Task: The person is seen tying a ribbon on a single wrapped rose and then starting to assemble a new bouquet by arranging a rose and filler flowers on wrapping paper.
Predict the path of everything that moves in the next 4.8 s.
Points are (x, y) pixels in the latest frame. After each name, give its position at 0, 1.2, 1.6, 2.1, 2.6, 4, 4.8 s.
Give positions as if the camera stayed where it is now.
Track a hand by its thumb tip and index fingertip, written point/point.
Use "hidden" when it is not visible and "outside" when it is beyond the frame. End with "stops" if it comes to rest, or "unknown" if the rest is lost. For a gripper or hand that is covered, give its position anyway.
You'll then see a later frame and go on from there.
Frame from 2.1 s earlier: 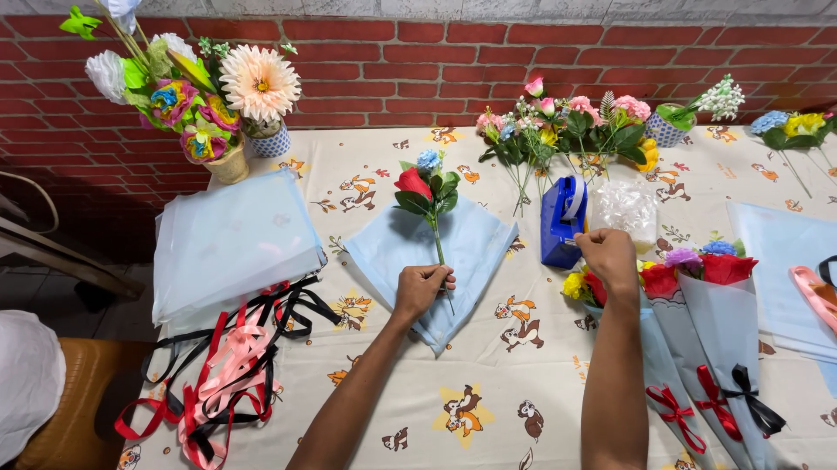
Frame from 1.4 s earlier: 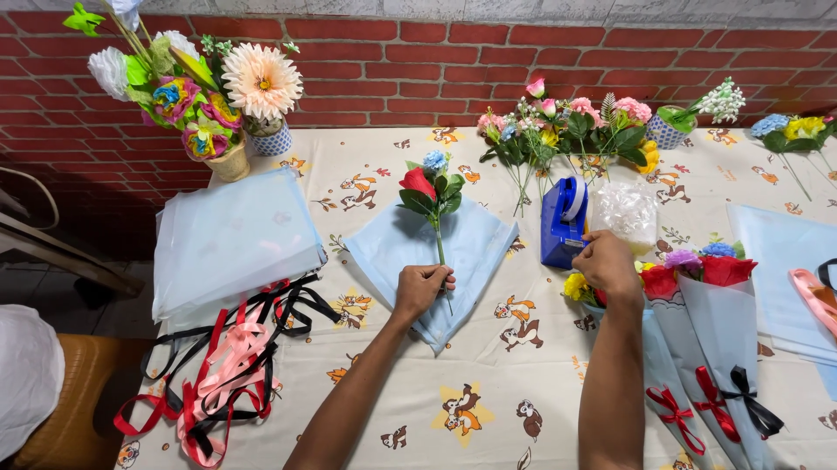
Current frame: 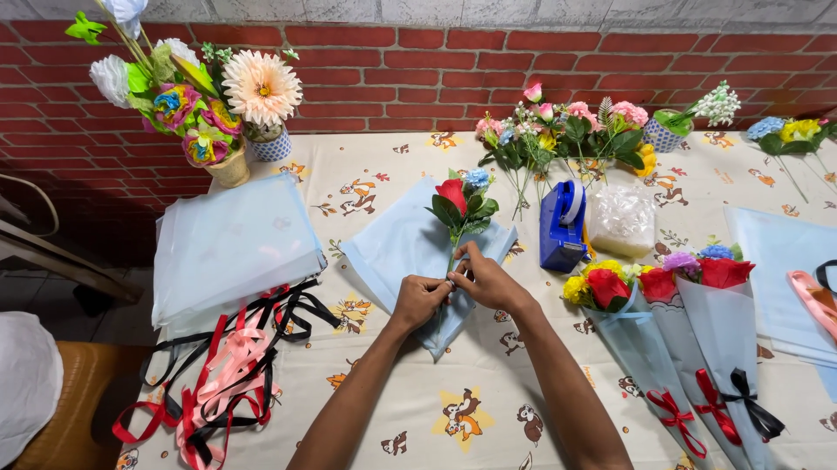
red rose bunch with filler flowers: (460, 218) (484, 235) (449, 207) (454, 209) (470, 215) (466, 204) (460, 206)
right hand: (453, 276)/(457, 260) (464, 286)/(443, 277) (460, 251)/(460, 243) (445, 264)/(442, 266) (446, 272)/(444, 270) (453, 268)/(454, 271) (439, 280)/(446, 280)

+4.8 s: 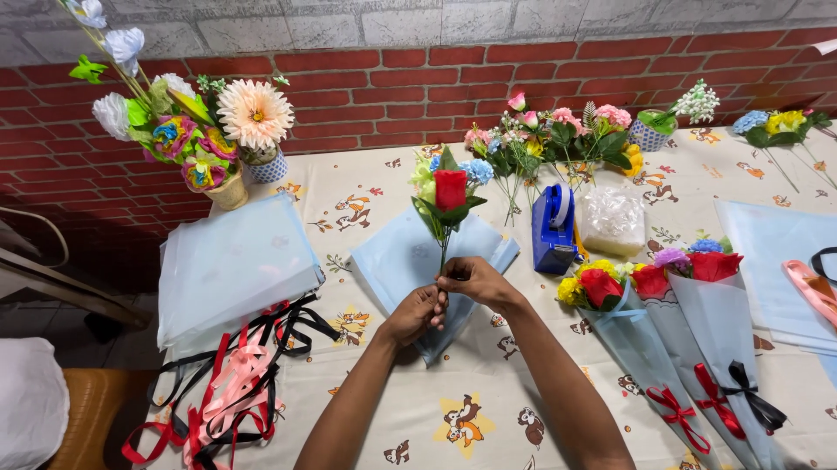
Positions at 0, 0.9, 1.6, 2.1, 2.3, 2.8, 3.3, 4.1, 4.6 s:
red rose bunch with filler flowers: (446, 214) (443, 212) (437, 219) (447, 211) (434, 216) (431, 228) (429, 223) (437, 223) (430, 226)
left hand: (439, 284)/(445, 302) (441, 280)/(445, 288) (442, 283)/(440, 294) (452, 314)/(436, 277) (464, 323)/(427, 276) (449, 330)/(431, 275) (432, 286)/(442, 276) (438, 290)/(436, 282) (437, 295)/(422, 276)
right hand: (428, 286)/(435, 286) (438, 269)/(435, 271) (432, 268)/(432, 277) (449, 255)/(445, 268) (443, 264)/(438, 276) (438, 271)/(444, 262) (440, 266)/(443, 260) (438, 271)/(443, 264) (434, 275)/(437, 269)

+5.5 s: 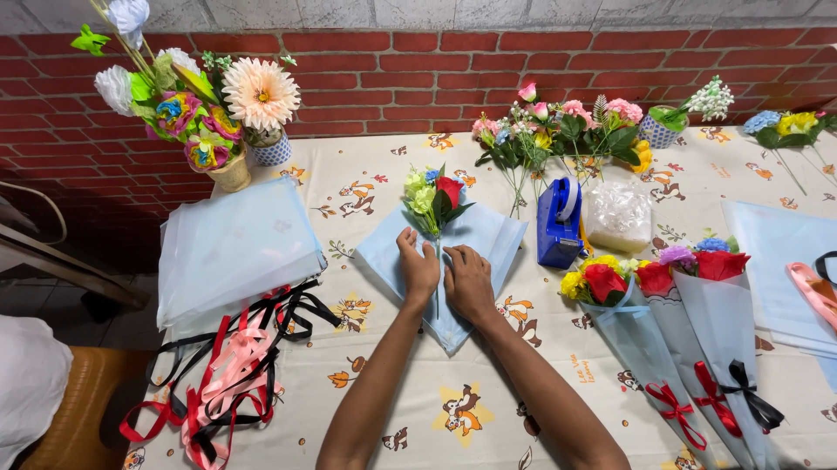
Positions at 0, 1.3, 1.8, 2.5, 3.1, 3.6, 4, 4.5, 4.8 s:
left hand: (426, 246)/(408, 230) (443, 268)/(441, 254) (441, 272)/(440, 252) (442, 273)/(444, 253) (442, 269)/(441, 251) (441, 270)/(437, 248) (440, 268)/(437, 245) (451, 292)/(442, 245) (450, 290)/(439, 245)
right hand: (447, 268)/(443, 249) (446, 261)/(444, 258) (442, 265)/(444, 261) (447, 266)/(448, 261) (446, 273)/(444, 267) stops

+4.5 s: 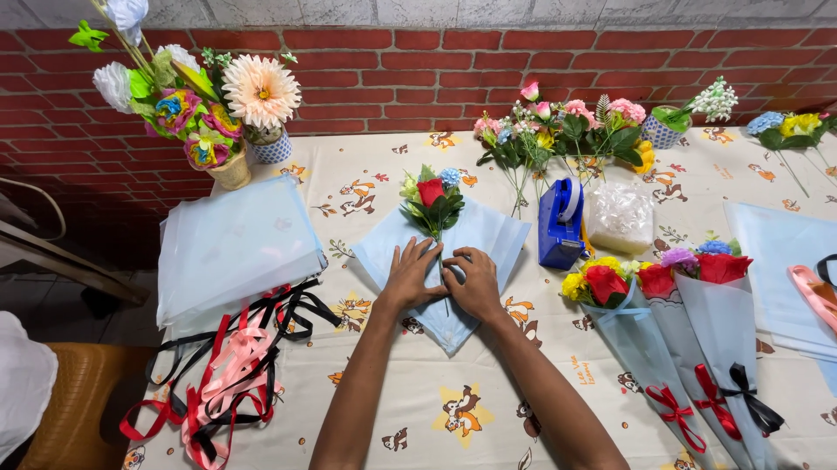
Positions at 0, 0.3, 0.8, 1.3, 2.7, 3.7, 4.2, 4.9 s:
right hand: (446, 271)/(445, 266) (446, 271)/(443, 266) (448, 270)/(442, 264) (449, 271)/(442, 264) (452, 271)/(447, 267) (466, 275)/(443, 269) (485, 238)/(487, 227) (576, 232)/(581, 233)

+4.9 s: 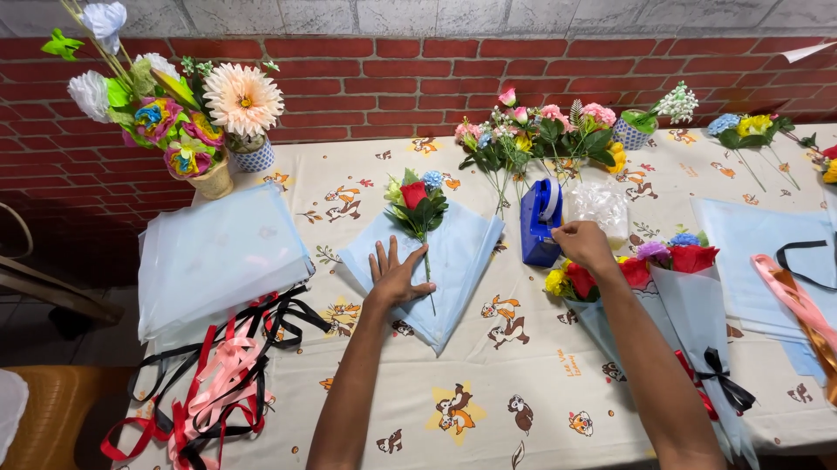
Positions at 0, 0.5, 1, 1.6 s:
right hand: (554, 231)/(559, 232) (553, 227)/(559, 230) (546, 248)/(550, 244) (547, 257)/(549, 252)

